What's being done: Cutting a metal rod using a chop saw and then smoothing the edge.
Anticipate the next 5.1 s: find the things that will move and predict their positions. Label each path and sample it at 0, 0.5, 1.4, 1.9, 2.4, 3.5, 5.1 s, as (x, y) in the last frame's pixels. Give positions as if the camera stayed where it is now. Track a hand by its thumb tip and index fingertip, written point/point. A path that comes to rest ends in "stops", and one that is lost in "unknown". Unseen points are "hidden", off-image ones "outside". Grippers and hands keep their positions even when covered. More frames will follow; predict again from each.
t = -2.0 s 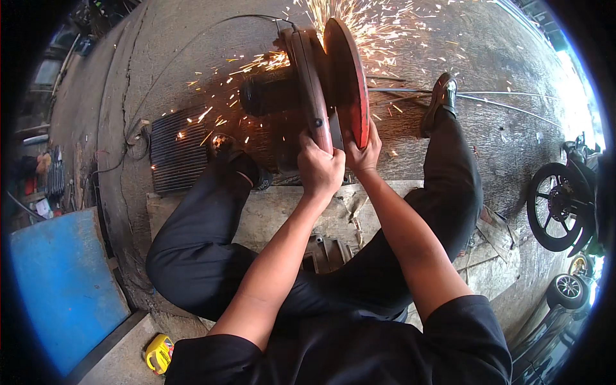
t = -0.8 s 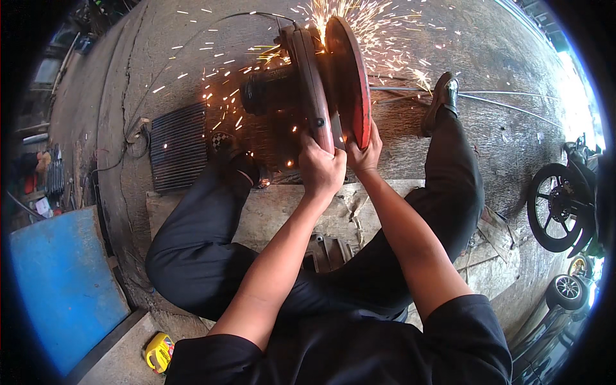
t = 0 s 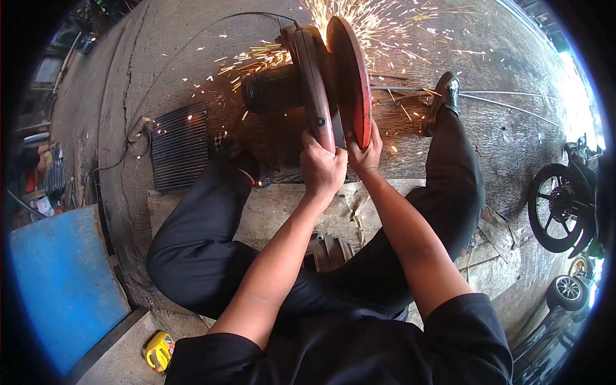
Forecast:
red chop saw: (323, 85) (323, 85) (323, 86) (322, 85) (322, 82) (333, 63) (345, 85)
left hand: (336, 147)/(315, 129) (336, 147)/(314, 128) (335, 147)/(318, 134) (335, 149)/(318, 136) (339, 137)/(322, 120) (315, 47)/(319, 36) (354, 31)/(347, 30)
right hand: (349, 135)/(364, 113) (349, 135)/(364, 113) (349, 136)/(364, 114) (348, 137)/(363, 116) (357, 125)/(364, 110) (340, 175)/(337, 173) (295, 196)/(303, 190)

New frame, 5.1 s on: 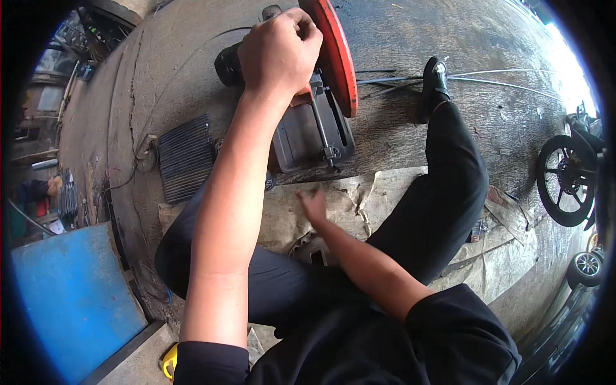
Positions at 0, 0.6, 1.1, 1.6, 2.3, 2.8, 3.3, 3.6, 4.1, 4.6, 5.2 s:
red chop saw: (322, 77) (321, 77) (322, 75) (319, 67) (318, 68) (307, 63) stops
short metal rod: hidden hidden hidden hidden hidden (267, 108) (275, 110) (232, 124) (164, 97) outside (383, 57)
left hand: (315, 25)/(311, 26) (313, 28)/(310, 29) (313, 29)/(306, 31) (311, 30)/(308, 31) (311, 33)/(309, 34) (260, 129)/(262, 135) (257, 115)/(263, 118) (195, 142)/(203, 141) (124, 133)/(135, 125) outside (319, 27)/(297, 4)
right hand: (299, 195)/(306, 189) (281, 218)/(288, 211) (297, 214)/(300, 209) (341, 162)/(338, 164) (338, 166)/(338, 166) (303, 197)/(305, 194) (304, 205)/(301, 199) (264, 181)/(261, 178) (176, 74)/(171, 81) outside (385, 67)/(381, 61)

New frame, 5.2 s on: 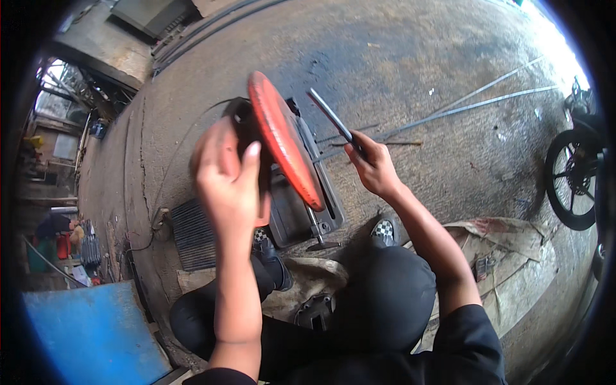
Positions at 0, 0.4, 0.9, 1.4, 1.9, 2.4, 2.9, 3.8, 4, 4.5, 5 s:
red chop saw: (276, 154) (260, 150) (248, 148) stops
short metal rod: (346, 134) (347, 184) (345, 180) (343, 182) (339, 189) (339, 194) (338, 192) (340, 188) stops
left hand: (257, 150)/(233, 127) (219, 171)/(211, 146) (218, 143)/(204, 129) (217, 135)/(206, 123) (217, 141)/(205, 130) (217, 136)/(206, 126) (221, 133)/(210, 125) stops
right hand: (347, 150)/(344, 141) (343, 184)/(346, 187) (335, 180)/(335, 175) (332, 182)/(331, 174) (329, 182)/(326, 192) (325, 188)/(325, 199) (325, 187)/(326, 193) (329, 188)/(327, 179) (331, 182)/(329, 176) (329, 184)/(328, 184) (332, 187)/(330, 177)

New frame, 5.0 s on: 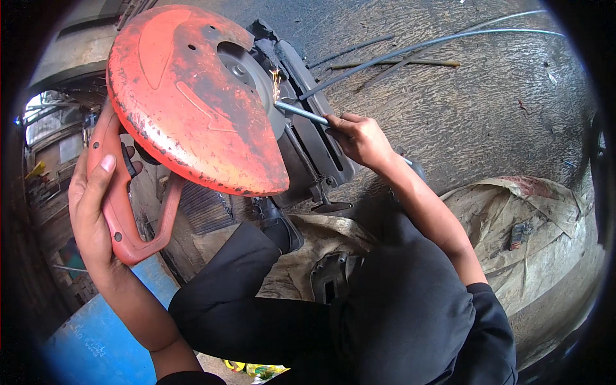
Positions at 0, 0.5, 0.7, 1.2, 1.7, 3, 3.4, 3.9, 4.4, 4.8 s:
short metal rod: (346, 129) (351, 120) (351, 119) (357, 115) (353, 93) (352, 120) (349, 122) (345, 131) (349, 129) (342, 144)
left hand: (107, 153)/(116, 129) (106, 158)/(112, 134) (90, 174)/(106, 143) (96, 181)/(103, 153) (102, 174)/(104, 136) (108, 171)/(107, 137) (102, 169)/(104, 136) (103, 168)/(105, 138) (107, 170)/(108, 138) (101, 169)/(106, 136)
right hand: (332, 134)/(327, 119) (331, 118)/(336, 116) (329, 120)/(335, 118) (337, 120)/(333, 109) (334, 98)/(333, 93) (333, 118)/(339, 117) (330, 114)/(339, 131) (322, 131)/(327, 128) (331, 123)/(330, 127) (324, 128)/(321, 149)

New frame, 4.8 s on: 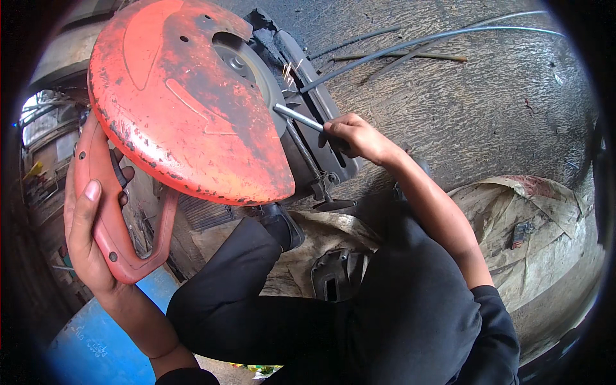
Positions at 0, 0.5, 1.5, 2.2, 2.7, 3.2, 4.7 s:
short metal rod: (346, 140) (348, 135) (363, 66) (368, 56) (358, 116) (356, 117) (353, 122)
right hand: (327, 124)/(324, 145) (324, 131)/(327, 130) (344, 77)/(326, 71) (344, 76)/(322, 69) (343, 115)/(343, 112) (340, 117)/(344, 117) (337, 118)/(340, 124)

